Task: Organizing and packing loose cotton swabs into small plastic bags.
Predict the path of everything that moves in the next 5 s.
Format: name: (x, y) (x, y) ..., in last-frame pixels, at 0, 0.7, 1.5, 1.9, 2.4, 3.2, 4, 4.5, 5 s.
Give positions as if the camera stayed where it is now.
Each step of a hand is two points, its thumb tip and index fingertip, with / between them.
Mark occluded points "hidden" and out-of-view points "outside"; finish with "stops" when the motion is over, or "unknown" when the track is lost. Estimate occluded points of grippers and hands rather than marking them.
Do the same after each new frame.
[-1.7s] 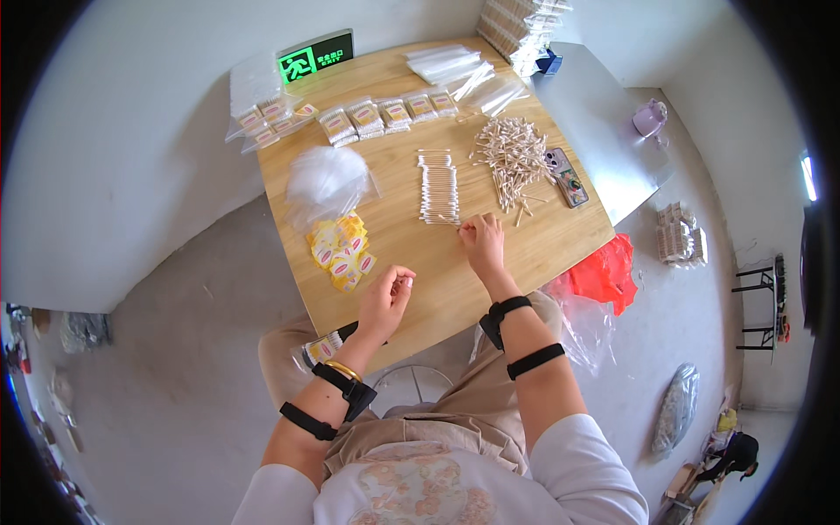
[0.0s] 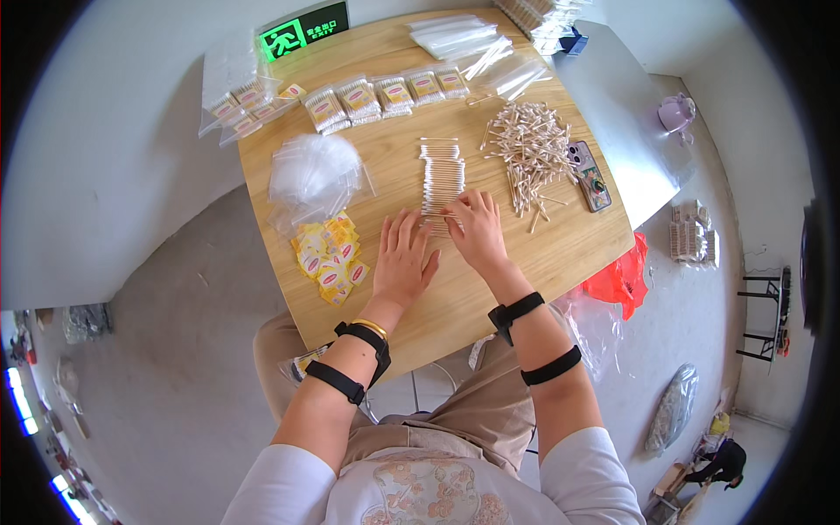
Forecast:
small batch of cotton swabs: (440, 223) (441, 224) (441, 224) (440, 224) (447, 232) (442, 241) (435, 240) (450, 245) (450, 245)
single cotton swab: hidden hidden hidden hidden hidden hidden hidden (468, 273) (514, 386)
right hand: (449, 221)/(447, 213) (455, 217)/(447, 211) (458, 209)/(449, 204) (456, 207)/(448, 204) (473, 225)/(461, 213) (459, 274)/(462, 247) (457, 273)/(460, 248) (495, 266)/(486, 255) (549, 378)/(529, 374)

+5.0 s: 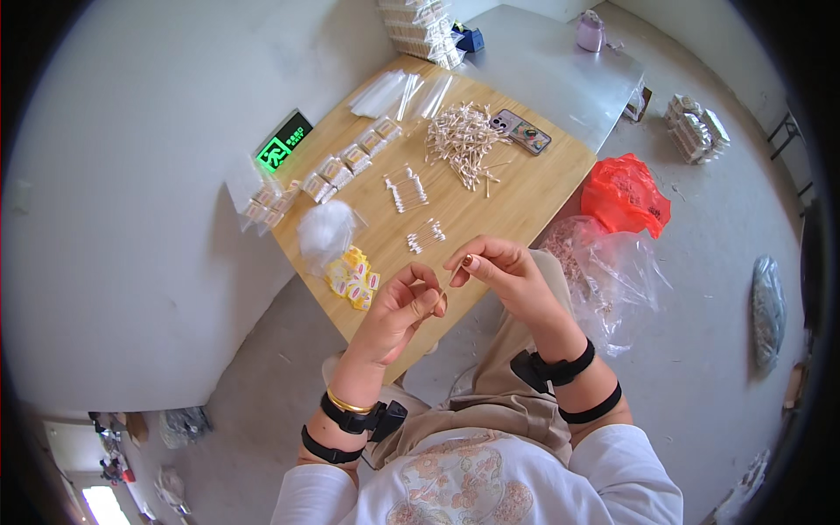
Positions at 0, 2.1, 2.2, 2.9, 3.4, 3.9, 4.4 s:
single cotton swab: hidden hidden hidden hidden (425, 236) (428, 241) (456, 287)
left hand: (433, 293)/(433, 285) (416, 243)/(416, 235) (417, 242)/(416, 235) (421, 242)/(419, 240) (418, 242)/(414, 240) (419, 251)/(414, 249) (419, 254)/(414, 251)
right hand: (467, 261)/(450, 264) (462, 232)/(458, 230) (459, 232)/(455, 229) (451, 232)/(444, 228) (435, 232)/(434, 226) (440, 233)/(440, 233) (455, 297)/(457, 291)

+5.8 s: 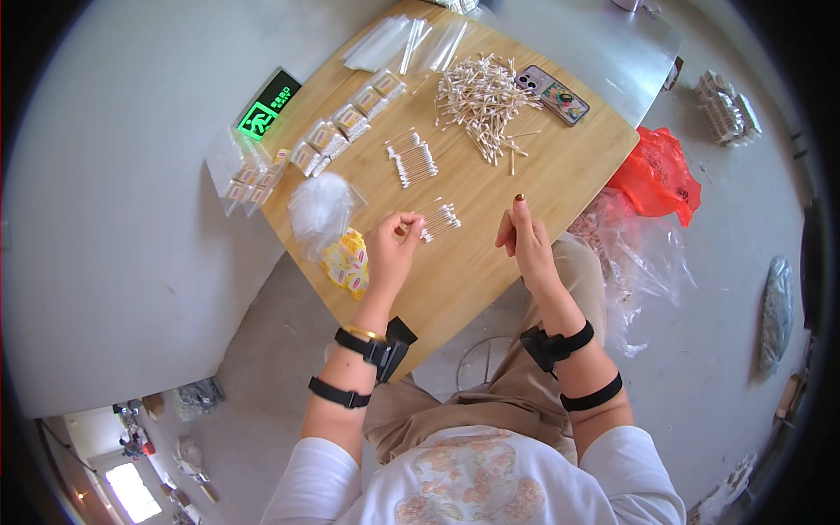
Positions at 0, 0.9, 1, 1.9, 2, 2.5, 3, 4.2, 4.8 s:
left hand: (425, 222)/(422, 224) (421, 224)/(420, 213) (421, 222)/(416, 212) (423, 215)/(419, 214) (425, 214)/(420, 214) (419, 212)/(417, 210) (410, 230)/(402, 211) (437, 240)/(404, 213) (440, 238)/(411, 209)
right hand: (519, 196)/(498, 246) (499, 212)/(484, 228) (498, 214)/(483, 230) (502, 215)/(487, 233) (502, 215)/(487, 234) (502, 217)/(487, 235) (453, 238)/(459, 207) unknown

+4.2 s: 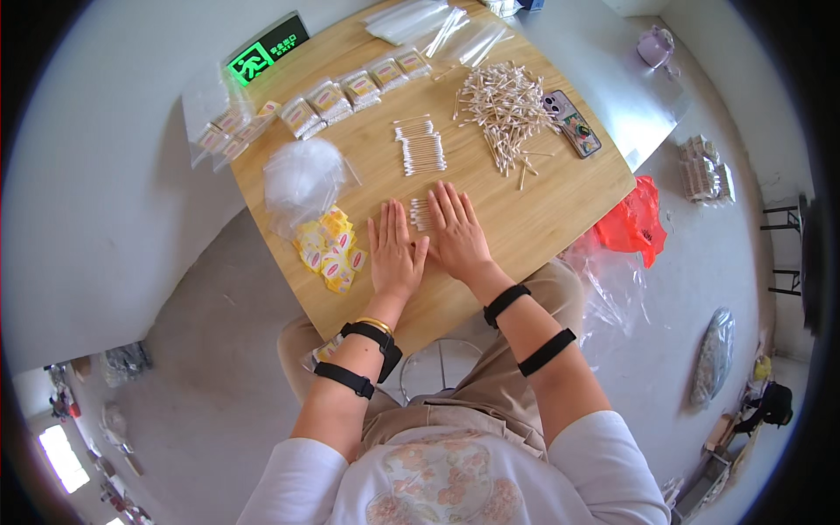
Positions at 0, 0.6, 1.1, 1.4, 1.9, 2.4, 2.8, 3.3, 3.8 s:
single cotton swab: hidden (433, 202) (433, 204) (457, 192) hidden hidden hidden hidden hidden
single cotton swab: hidden hidden hidden hidden hidden (424, 175) (423, 176) (423, 201) hidden
left hand: (428, 238)/(397, 203) (431, 237)/(406, 201) (430, 238)/(414, 206) (437, 239)/(421, 210) (427, 237)/(412, 206) (427, 243)/(412, 212) (431, 241)/(415, 210) (433, 240)/(416, 208) (427, 238)/(407, 207)

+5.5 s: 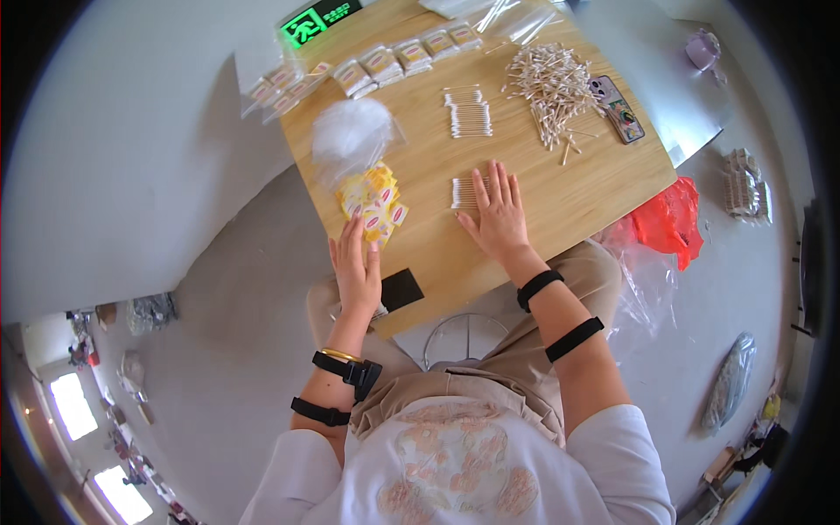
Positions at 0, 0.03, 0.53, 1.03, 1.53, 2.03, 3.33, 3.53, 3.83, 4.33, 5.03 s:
small batch of cotton swabs: (472, 193) (471, 192) (439, 228) (408, 264) (401, 276) (387, 293) (394, 289) stops
small plastic bag with yellow label: hidden hidden (366, 304) (351, 312) (371, 300) stops
left hand: (372, 246)/(361, 219) (366, 250)/(356, 224) (359, 294)/(353, 274) (393, 269)/(366, 241) (346, 282)/(361, 295) (341, 284)/(362, 288) (346, 290)/(356, 296) stops

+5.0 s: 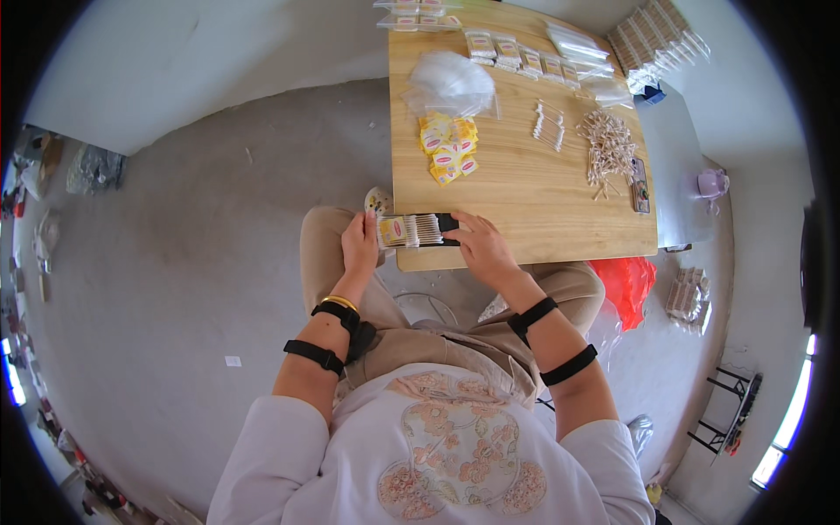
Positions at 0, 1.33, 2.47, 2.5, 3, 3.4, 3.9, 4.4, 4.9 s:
left hand: (372, 210)/(369, 226) (385, 204)/(384, 215) (501, 192)/(495, 182) (510, 193)/(505, 179) (528, 165)/(527, 140) (527, 164)/(527, 142) (535, 170)/(536, 138) stops
right hand: (463, 246)/(448, 237) (416, 254)/(433, 208) (505, 210)/(526, 189) (507, 211)/(527, 191) (503, 213)/(523, 191) (501, 214)/(522, 191) (501, 214)/(522, 192) (507, 212)/(524, 192) (541, 160)/(542, 142)

